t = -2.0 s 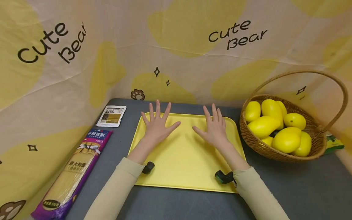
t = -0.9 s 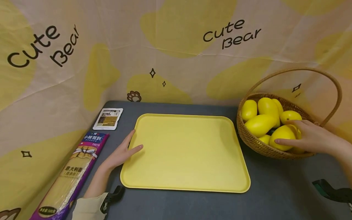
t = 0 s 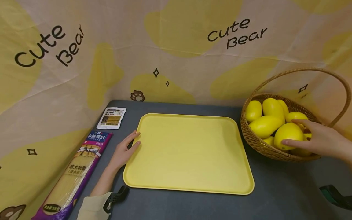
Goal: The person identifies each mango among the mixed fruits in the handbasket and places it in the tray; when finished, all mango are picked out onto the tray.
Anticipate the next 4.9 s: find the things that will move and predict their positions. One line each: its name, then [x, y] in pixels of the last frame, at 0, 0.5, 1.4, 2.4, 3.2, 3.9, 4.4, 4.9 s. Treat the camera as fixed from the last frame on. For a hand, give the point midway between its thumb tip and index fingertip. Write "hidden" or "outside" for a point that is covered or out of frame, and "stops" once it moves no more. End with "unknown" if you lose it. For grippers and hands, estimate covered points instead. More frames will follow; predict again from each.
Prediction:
yellow mango: [289, 136] [272, 124] [204, 129] [166, 131] [154, 129] stops
right hand: [289, 130] [273, 119] [204, 126] [166, 128] [154, 126] [154, 127] unknown

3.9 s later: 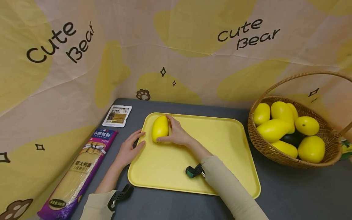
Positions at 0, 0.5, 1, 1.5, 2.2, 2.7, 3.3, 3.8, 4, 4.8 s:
yellow mango: [273, 130] [273, 130] [273, 130] [273, 130] [273, 130] [273, 130] [275, 130] [273, 130] [272, 130] [279, 124]

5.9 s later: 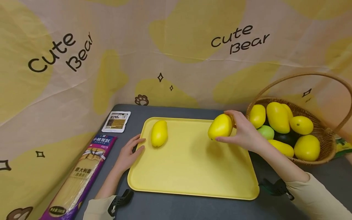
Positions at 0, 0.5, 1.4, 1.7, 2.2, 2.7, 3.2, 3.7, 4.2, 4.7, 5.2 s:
yellow mango: [221, 127] [204, 129] [187, 134] [186, 134] [184, 135] stops
right hand: [220, 125] [203, 128] [186, 132] [183, 132] [180, 132] [181, 132] [184, 127] [193, 127] [209, 129] [238, 125] [270, 115]

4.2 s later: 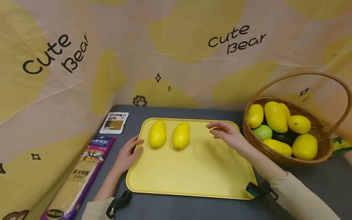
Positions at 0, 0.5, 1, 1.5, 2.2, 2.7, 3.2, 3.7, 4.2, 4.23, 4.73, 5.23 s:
yellow mango: [299, 124] [299, 124] [299, 124] [299, 124] [302, 125] [301, 126] [300, 127] [298, 126] [292, 120] [292, 120] [280, 119] [261, 121]
right hand: [207, 130] [236, 125] [267, 115] [287, 105] [294, 116] unknown

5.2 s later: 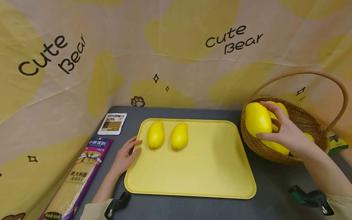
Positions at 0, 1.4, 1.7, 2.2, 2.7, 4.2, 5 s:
yellow mango: [259, 120] [208, 136] [204, 137] stops
right hand: [257, 119] [204, 136] [199, 137] [198, 134] [198, 135] [202, 136] [218, 132]

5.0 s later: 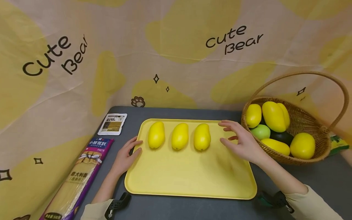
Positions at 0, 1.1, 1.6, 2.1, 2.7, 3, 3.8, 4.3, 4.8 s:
yellow mango: [276, 147] [276, 147] [276, 146] [274, 143] [272, 140] [271, 134] [263, 117] [239, 131] [226, 139]

